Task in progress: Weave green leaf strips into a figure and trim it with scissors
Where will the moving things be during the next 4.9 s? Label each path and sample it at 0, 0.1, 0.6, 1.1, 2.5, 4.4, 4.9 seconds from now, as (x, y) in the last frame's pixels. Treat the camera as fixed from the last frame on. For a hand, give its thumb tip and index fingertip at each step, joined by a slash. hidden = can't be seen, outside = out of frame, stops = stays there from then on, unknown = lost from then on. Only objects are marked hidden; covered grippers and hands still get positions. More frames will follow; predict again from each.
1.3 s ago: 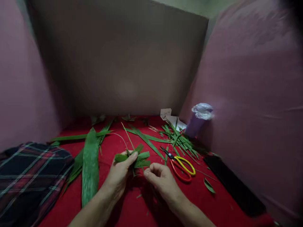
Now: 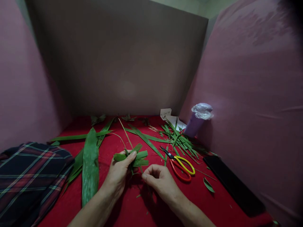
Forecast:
woven green leaf figure: (133, 160) (133, 160) (135, 161) (136, 160) (141, 161) stops
left hand: (138, 152)/(135, 154) (139, 152)/(137, 154) (140, 153)/(139, 155) (141, 153)/(139, 153) (130, 150)/(133, 156) (135, 148)/(137, 167) unknown
right hand: (142, 175)/(147, 179) (143, 174)/(147, 178) (143, 173)/(149, 178) (144, 171)/(149, 176) (157, 169)/(153, 168) (169, 153)/(165, 158) (166, 157)/(164, 163)

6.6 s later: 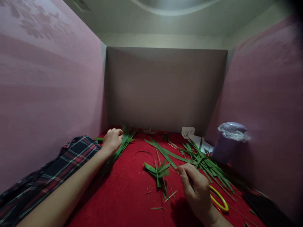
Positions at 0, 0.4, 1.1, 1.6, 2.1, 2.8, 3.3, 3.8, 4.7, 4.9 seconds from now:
woven green leaf figure: (158, 173) (158, 173) (158, 173) (158, 175) (163, 176) (164, 174) (163, 183) (164, 189) stops
left hand: (123, 135)/(124, 134) (146, 152)/(146, 154) (150, 154)/(150, 158) (150, 164)/(153, 160) (155, 162)/(157, 155) (163, 166)/(165, 169) (167, 173)/(165, 174) (167, 176)/(164, 181) (166, 173)/(166, 175) (168, 177)/(169, 176)
right hand: (180, 171)/(180, 179) (180, 169)/(180, 177) (177, 165)/(175, 170) (169, 167)/(170, 167) (166, 173)/(167, 173) (169, 169)/(173, 173) (175, 169)/(173, 167) (172, 173)/(171, 177) (174, 171)/(175, 177) (172, 172)/(174, 179)

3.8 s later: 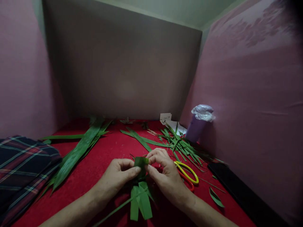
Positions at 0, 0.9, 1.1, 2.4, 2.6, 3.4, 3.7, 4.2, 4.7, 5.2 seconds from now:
woven green leaf figure: (141, 184) (141, 182) (141, 182) (139, 186) (136, 185) (129, 171) (128, 172) (123, 170) (123, 174) (121, 169)
left hand: (143, 170)/(139, 177) (142, 167)/(142, 168) (144, 171)/(145, 169) (145, 177)/(145, 173) (144, 172)/(144, 173) (135, 158)/(134, 156) (134, 159)/(133, 160) (131, 158)/(128, 161) (131, 163)/(129, 163) (129, 156)/(127, 159)
right hand: (149, 165)/(148, 169) (150, 162)/(151, 169) (149, 163)/(151, 171) (148, 168)/(148, 172) (147, 167)/(145, 167) (165, 143)/(164, 143) (165, 145)/(167, 141) (162, 147)/(163, 143) (160, 148)/(160, 145) (154, 150)/(154, 150)

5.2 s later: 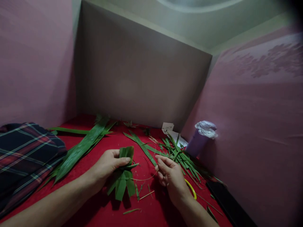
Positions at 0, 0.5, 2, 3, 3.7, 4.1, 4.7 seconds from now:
woven green leaf figure: (125, 171) (125, 178) (125, 182) (133, 186) (130, 172) (138, 186) (131, 181)
left hand: (133, 159)/(131, 161) (135, 166)/(132, 169) (133, 173)/(131, 176) (141, 175)/(144, 171) (138, 162)/(139, 162) (147, 178)/(149, 184) (139, 171)/(141, 171)
right hand: (158, 157)/(156, 157) (150, 165)/(150, 164) (149, 168)/(144, 169) (150, 171)/(147, 177) (178, 152)/(175, 149) (149, 180)/(144, 176) (151, 175)/(149, 180)

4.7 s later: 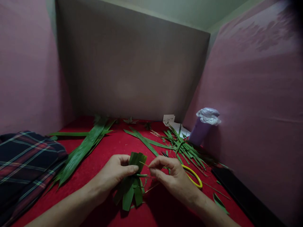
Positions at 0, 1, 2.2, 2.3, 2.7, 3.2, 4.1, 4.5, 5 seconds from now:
left hand: (140, 167)/(142, 166) (139, 169)/(140, 170) (140, 169)/(140, 169) (140, 169)/(139, 169) (140, 168)/(139, 168) (139, 168)/(140, 169) (143, 169)/(143, 164) (140, 161)/(141, 165) (140, 161)/(141, 157)
right hand: (153, 170)/(151, 175) (152, 166)/(150, 164) (149, 174)/(148, 174) (149, 175)/(149, 175) (150, 177)/(148, 178) (151, 177)/(149, 178) (151, 178)/(150, 179) (150, 176)/(148, 177) (149, 176)/(147, 176)

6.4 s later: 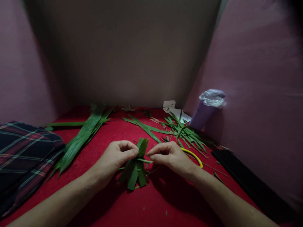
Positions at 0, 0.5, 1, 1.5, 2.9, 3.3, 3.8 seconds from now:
left hand: (140, 151)/(137, 155) (141, 151)/(137, 155) (141, 153)/(139, 156) (141, 153)/(139, 158) (140, 157)/(142, 157) (142, 150)/(136, 158) (141, 157)/(139, 160)

